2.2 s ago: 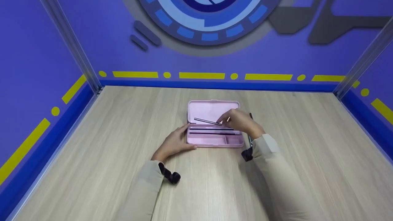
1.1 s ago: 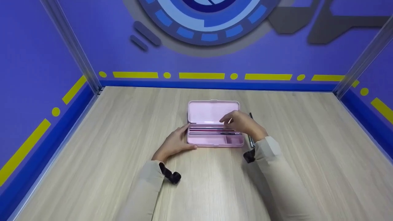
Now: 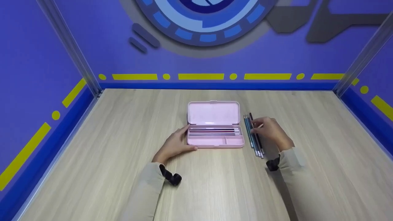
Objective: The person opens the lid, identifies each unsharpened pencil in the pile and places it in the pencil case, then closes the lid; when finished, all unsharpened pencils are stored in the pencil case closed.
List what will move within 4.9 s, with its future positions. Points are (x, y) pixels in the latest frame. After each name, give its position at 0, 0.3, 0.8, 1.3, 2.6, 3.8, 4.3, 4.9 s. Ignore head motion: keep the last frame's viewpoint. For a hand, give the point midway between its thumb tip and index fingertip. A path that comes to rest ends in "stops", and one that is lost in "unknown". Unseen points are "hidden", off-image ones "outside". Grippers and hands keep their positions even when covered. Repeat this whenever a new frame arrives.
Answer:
black pencil: (257, 133) (257, 133) (260, 133) (262, 132) (254, 118) (223, 122) (216, 127) (214, 129)
right hand: (253, 129) (257, 131) (260, 134) (262, 135) (257, 121) (228, 126) (221, 129) (221, 129)

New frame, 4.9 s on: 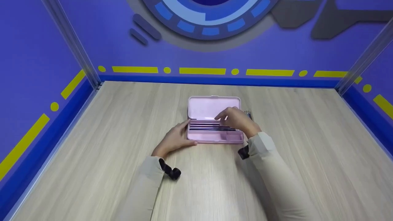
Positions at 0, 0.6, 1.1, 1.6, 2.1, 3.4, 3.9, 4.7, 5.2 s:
yellow pencil: (256, 133) (256, 133) (256, 133) (256, 133) (258, 132) (258, 123) (251, 118) (229, 115) (220, 118)
right hand: (221, 124) (231, 121) (249, 121) (257, 128) (258, 129) (259, 122) (250, 117) (231, 118) (223, 121)

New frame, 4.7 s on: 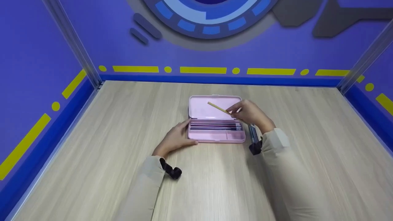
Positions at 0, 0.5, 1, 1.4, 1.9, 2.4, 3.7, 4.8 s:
pink pencil case: (216, 120) (216, 120) (216, 120) (216, 120) (216, 120) (216, 120) (217, 120) (216, 128)
yellow pencil: (230, 114) (221, 117) (216, 125) (216, 125) (216, 125) (216, 125) (216, 125) hidden
right hand: (232, 117) (223, 120) (222, 120) (223, 117) (231, 105) (231, 100) (228, 100) (225, 129)

